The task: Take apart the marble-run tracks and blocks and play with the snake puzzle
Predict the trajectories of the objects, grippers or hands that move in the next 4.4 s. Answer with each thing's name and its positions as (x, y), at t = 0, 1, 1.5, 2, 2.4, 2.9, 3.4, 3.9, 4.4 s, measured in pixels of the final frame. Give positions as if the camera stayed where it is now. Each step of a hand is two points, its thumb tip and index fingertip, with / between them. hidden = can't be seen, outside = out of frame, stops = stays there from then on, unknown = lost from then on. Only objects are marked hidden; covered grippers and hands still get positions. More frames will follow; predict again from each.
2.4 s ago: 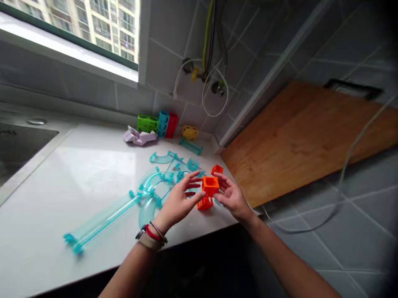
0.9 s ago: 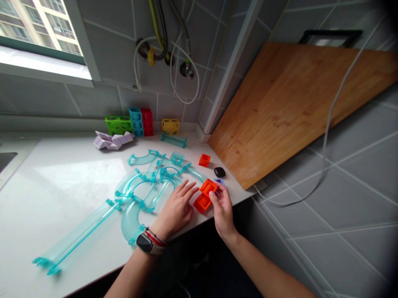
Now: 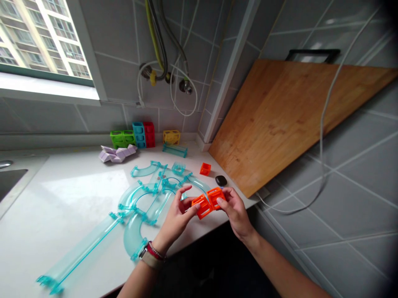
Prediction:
orange cube block: (215, 198) (207, 206) (200, 200) (192, 196) (189, 193) (192, 193) (188, 203) (191, 206) (191, 207)
orange cube block: (201, 206) (195, 211) (187, 205) (181, 203) (178, 200) (179, 199) (173, 200) (176, 200) (183, 196)
orange cube block: (205, 169) (205, 169) (205, 169) (204, 169) (205, 170) (205, 188) (203, 207) (206, 212) (199, 216)
left hand: (200, 202)/(192, 188) (201, 209)/(193, 191) (191, 199)/(187, 189) (184, 194)/(181, 189) (181, 192)/(177, 188) (183, 193)/(177, 189) (183, 195)/(176, 186) (186, 197)/(180, 184) (193, 203)/(177, 181)
right hand: (219, 198)/(220, 194) (209, 210)/(210, 194) (215, 182)/(212, 174) (203, 167)/(203, 162) (205, 169)/(206, 162) (205, 187)/(204, 181) (198, 202)/(196, 198) (202, 206)/(197, 202) (197, 214)/(196, 202)

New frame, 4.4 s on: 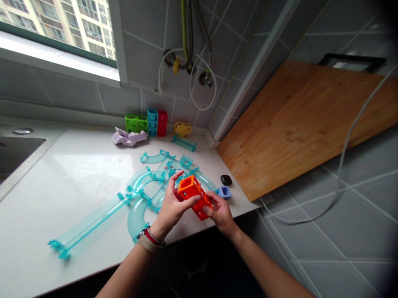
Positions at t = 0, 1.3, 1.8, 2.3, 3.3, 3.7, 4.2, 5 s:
orange cube block: (197, 200) (194, 198) (202, 190) (209, 179) (184, 129) (174, 119) (171, 123) (169, 126)
orange cube block: (189, 189) (197, 183) (207, 177) (217, 174) (179, 139) (171, 127) (168, 130) (168, 133)
orange cube block: (203, 210) (192, 215) (199, 206) (203, 184) (190, 118) (178, 110) (174, 114) (171, 119)
left hand: (201, 197)/(185, 173) (195, 192)/(188, 178) (201, 186)/(189, 169) (212, 183)/(203, 162) (182, 161)/(173, 152) (188, 167)/(190, 167) stops
right hand: (201, 208)/(201, 197) (198, 205)/(192, 199) (205, 199)/(199, 190) (211, 197)/(208, 185) (189, 124)/(181, 112) (174, 115)/(172, 107) (171, 118)/(167, 109) (176, 123)/(176, 117)

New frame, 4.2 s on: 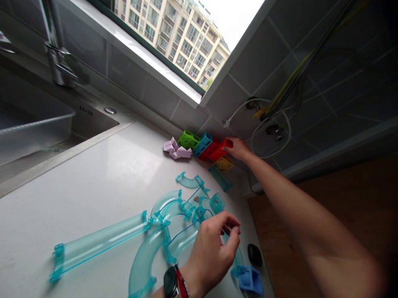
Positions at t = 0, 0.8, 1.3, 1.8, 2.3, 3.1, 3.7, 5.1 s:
left hand: (239, 229)/(242, 230) (236, 230)/(243, 233) (235, 233)/(244, 234) (237, 230)/(245, 234) (239, 233)/(245, 236) (245, 246)/(247, 247) (243, 291)/(253, 277) outside/(254, 288)
right hand: (223, 148)/(223, 138) (225, 154)/(226, 148) (225, 164)/(226, 160) unknown

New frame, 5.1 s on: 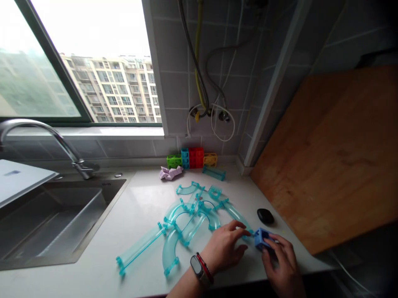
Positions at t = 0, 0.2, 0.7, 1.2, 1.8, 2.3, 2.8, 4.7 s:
periwinkle blue cube block: (262, 238) (264, 240) (273, 236) (266, 240) (261, 239) (208, 163) (185, 144) hidden
left hand: (246, 249)/(252, 237) (246, 244)/(252, 239) (244, 236)/(248, 238) (262, 254)/(262, 239) (266, 252)/(268, 236) (213, 164)/(207, 163) (189, 143)/(185, 141) unknown
right hand: (266, 250)/(264, 240) (276, 252)/(270, 243) (281, 241)/(277, 235) (275, 244)/(271, 239) (271, 243)/(264, 235) (273, 240)/(264, 237) (273, 238)/(261, 237) (274, 236)/(263, 239)

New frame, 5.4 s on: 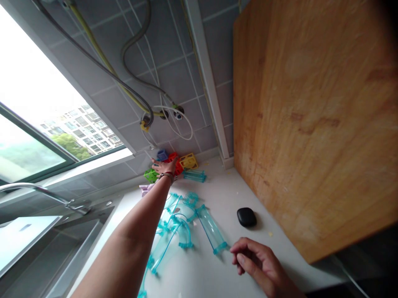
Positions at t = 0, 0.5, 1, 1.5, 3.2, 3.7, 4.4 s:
short straight teal track pair: (195, 176) (195, 176) (195, 176) (195, 176) (177, 225) (130, 258) (198, 225)
left hand: (169, 160)/(159, 159) (170, 160)/(160, 159) (168, 160)/(159, 159) (172, 167)/(161, 152) (165, 228)/(169, 214) (116, 228)/(136, 221) (186, 232)/(192, 218)
right hand: (238, 255)/(231, 258) (239, 254)/(231, 258) (238, 254)/(230, 258) (238, 255)/(230, 258) (237, 257)/(233, 258) (213, 252)/(216, 248) (198, 225)/(206, 224)

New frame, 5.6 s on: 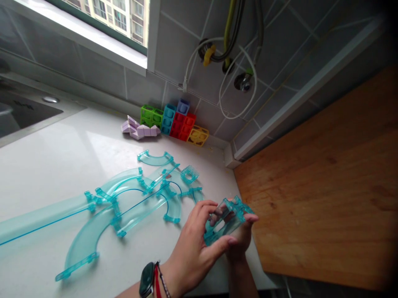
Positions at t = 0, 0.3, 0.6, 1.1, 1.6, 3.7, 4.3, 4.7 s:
short straight teal track pair: (226, 221) (230, 225) (232, 229) (232, 229) (227, 227) (212, 232) (197, 211) (202, 218)
left hand: (233, 239)/(225, 217) (222, 223)/(225, 225) (222, 223)/(226, 227) (224, 225)/(223, 227) (220, 214)/(219, 218) (229, 227)/(226, 229) (206, 202)/(204, 207) (207, 204)/(210, 209)
right hand: (256, 216)/(221, 208) (255, 214)/(220, 206) (244, 209)/(220, 206) (244, 201)/(223, 213) (234, 196)/(218, 203) unknown

